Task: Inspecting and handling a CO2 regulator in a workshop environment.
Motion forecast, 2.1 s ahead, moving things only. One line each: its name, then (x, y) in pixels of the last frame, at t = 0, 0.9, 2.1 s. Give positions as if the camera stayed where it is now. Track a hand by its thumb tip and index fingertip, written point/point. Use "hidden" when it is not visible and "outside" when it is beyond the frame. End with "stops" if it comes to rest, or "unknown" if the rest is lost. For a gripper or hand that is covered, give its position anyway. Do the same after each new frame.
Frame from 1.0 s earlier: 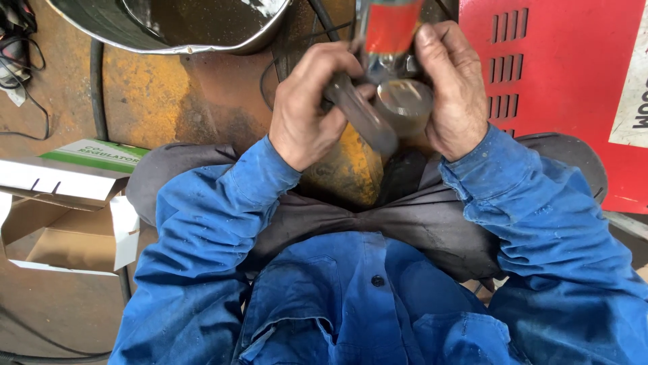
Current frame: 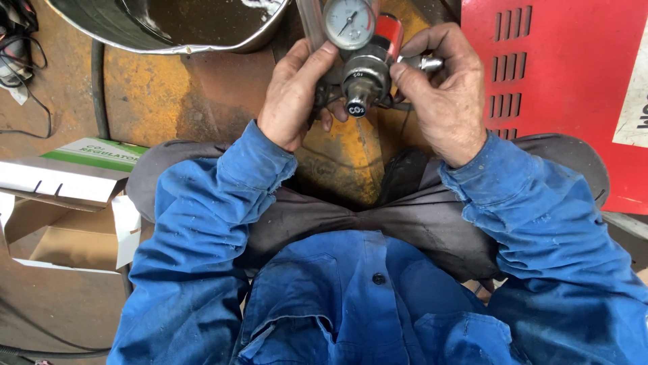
CO2 regulator with gauge, flow tube and cord: (364, 69) (365, 60) (377, 63)
left hand: (327, 44)/(338, 44) (322, 36)/(340, 30) (328, 42)/(348, 36)
right hand: (396, 67)/(409, 53) (404, 44)/(408, 48) (414, 54)/(411, 51)

